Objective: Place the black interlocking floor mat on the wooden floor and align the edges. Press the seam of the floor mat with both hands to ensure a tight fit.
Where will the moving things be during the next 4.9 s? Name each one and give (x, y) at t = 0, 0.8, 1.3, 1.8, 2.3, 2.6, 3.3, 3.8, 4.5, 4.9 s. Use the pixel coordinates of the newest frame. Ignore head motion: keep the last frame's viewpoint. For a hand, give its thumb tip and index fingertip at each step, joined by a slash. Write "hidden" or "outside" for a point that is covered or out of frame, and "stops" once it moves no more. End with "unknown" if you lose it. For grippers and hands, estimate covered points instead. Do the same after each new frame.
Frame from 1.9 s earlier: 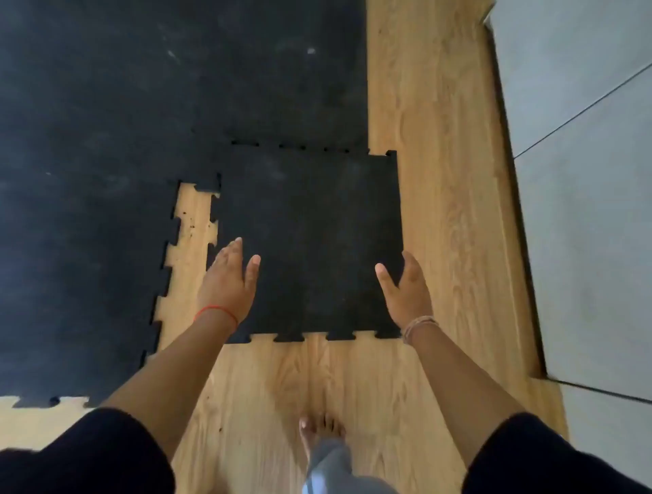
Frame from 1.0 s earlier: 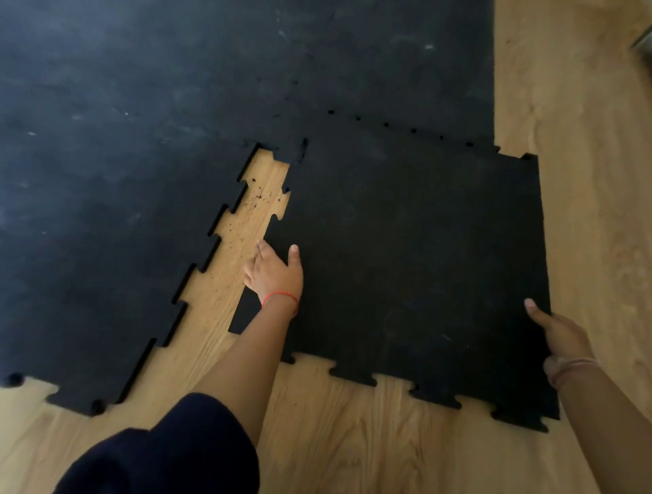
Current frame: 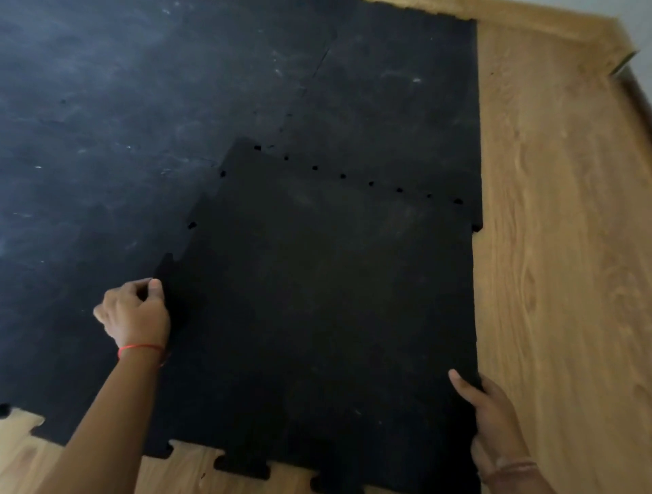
black interlocking floor mat tile: (331, 311) (323, 306) (330, 305) (327, 321) (338, 319) (348, 312) (328, 306) (329, 293) stops
left hand: (153, 282)/(148, 282) (196, 299)/(152, 294) (203, 304)/(160, 296) (204, 324)/(161, 316) (205, 323)/(164, 317) (197, 319)/(158, 313) (151, 378)/(101, 385) (129, 398)/(129, 396) (161, 381)/(122, 377) (177, 397)/(144, 385)
right hand: (440, 368)/(453, 364) (353, 197)/(379, 171) (376, 218)/(399, 204) (368, 219)/(392, 201) (368, 222)/(392, 203) (363, 219)/(385, 201) (161, 316)/(169, 282) (158, 318)/(183, 302) (164, 329)/(166, 285) (189, 366)/(192, 313)

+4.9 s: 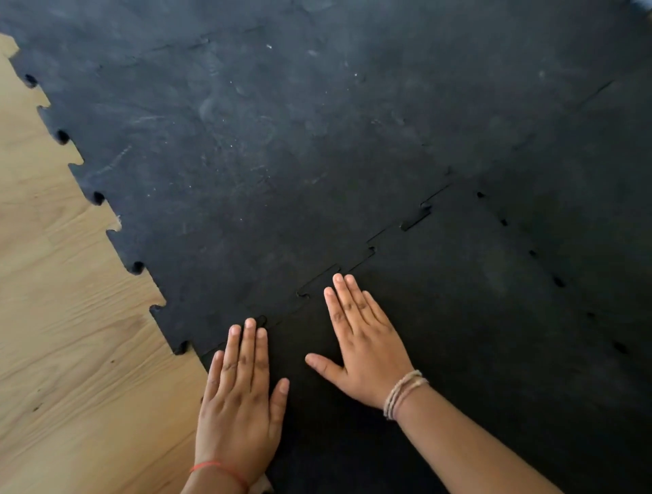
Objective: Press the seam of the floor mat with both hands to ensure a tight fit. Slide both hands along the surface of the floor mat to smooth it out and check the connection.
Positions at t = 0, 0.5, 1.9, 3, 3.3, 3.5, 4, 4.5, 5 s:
left hand: (281, 373)/(254, 330) (381, 288)/(359, 262) (478, 261)/(461, 214) (473, 210)/(476, 180) (469, 213)/(474, 179) (470, 214)/(475, 179) (466, 226)/(464, 187) (482, 219)/(486, 183) (477, 219)/(479, 188)
right hand: (307, 350)/(329, 290) (400, 281)/(414, 237) (480, 265)/(521, 240) (477, 250)/(516, 223) (481, 249)/(517, 221) (482, 247)/(520, 224) (485, 242)/(526, 223) (476, 242)/(523, 225) (471, 243)/(511, 223)

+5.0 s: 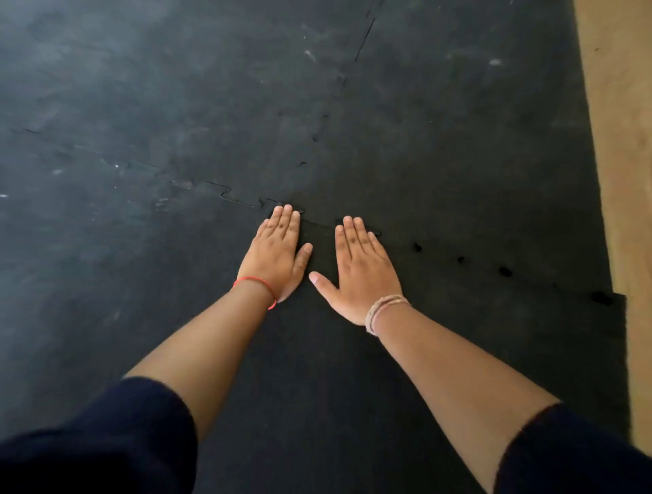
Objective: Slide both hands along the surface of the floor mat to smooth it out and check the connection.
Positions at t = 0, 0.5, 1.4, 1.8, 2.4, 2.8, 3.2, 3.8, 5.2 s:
left hand: (307, 240)/(294, 206) (263, 262)/(254, 225) (301, 246)/(284, 210) (328, 267)/(311, 232) (370, 267)/(358, 228) (403, 285)/(390, 243) (408, 281)/(399, 238) (478, 310)/(464, 258) (542, 336)/(524, 280)
right hand: (313, 270)/(341, 221) (275, 291)/(294, 222) (325, 292)/(360, 223) (361, 298)/(395, 243) (376, 298)/(410, 239) (436, 336)/(478, 273) (405, 305)/(429, 254) (478, 329)/(514, 271) (540, 338)/(602, 299)

